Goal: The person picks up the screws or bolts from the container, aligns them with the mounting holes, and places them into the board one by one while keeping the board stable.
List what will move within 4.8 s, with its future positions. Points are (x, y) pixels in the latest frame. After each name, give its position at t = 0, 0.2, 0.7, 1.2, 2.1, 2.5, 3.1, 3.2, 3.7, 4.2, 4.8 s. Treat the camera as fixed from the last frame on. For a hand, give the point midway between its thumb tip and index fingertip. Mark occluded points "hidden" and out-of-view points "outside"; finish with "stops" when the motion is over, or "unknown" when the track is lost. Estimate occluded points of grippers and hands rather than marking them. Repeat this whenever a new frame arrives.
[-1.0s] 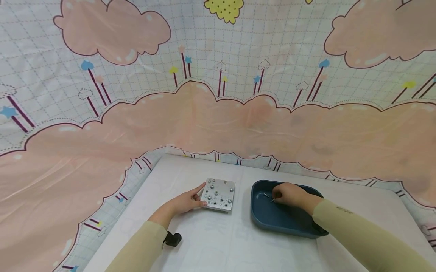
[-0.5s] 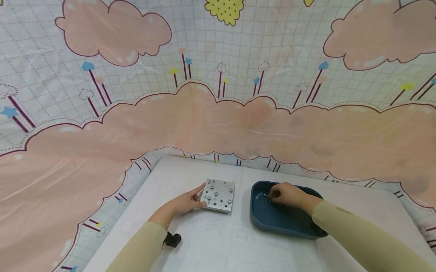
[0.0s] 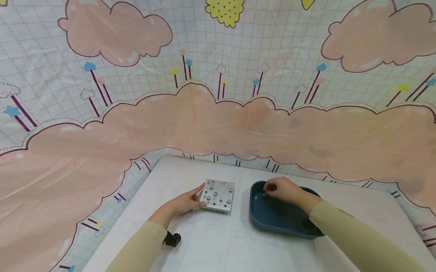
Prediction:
small silver screw: (265, 193) (261, 188) (236, 185) (211, 187) (204, 190) stops
right hand: (260, 192) (256, 187) (231, 185) (207, 189) (201, 192) (200, 190) (217, 182) (224, 182) (262, 190) (261, 196) (260, 197)

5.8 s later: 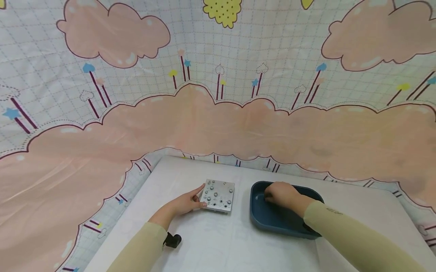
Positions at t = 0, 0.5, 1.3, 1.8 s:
small silver screw: (266, 198) (262, 192) (233, 191) (223, 197)
right hand: (261, 199) (258, 192) (229, 192) (218, 198)

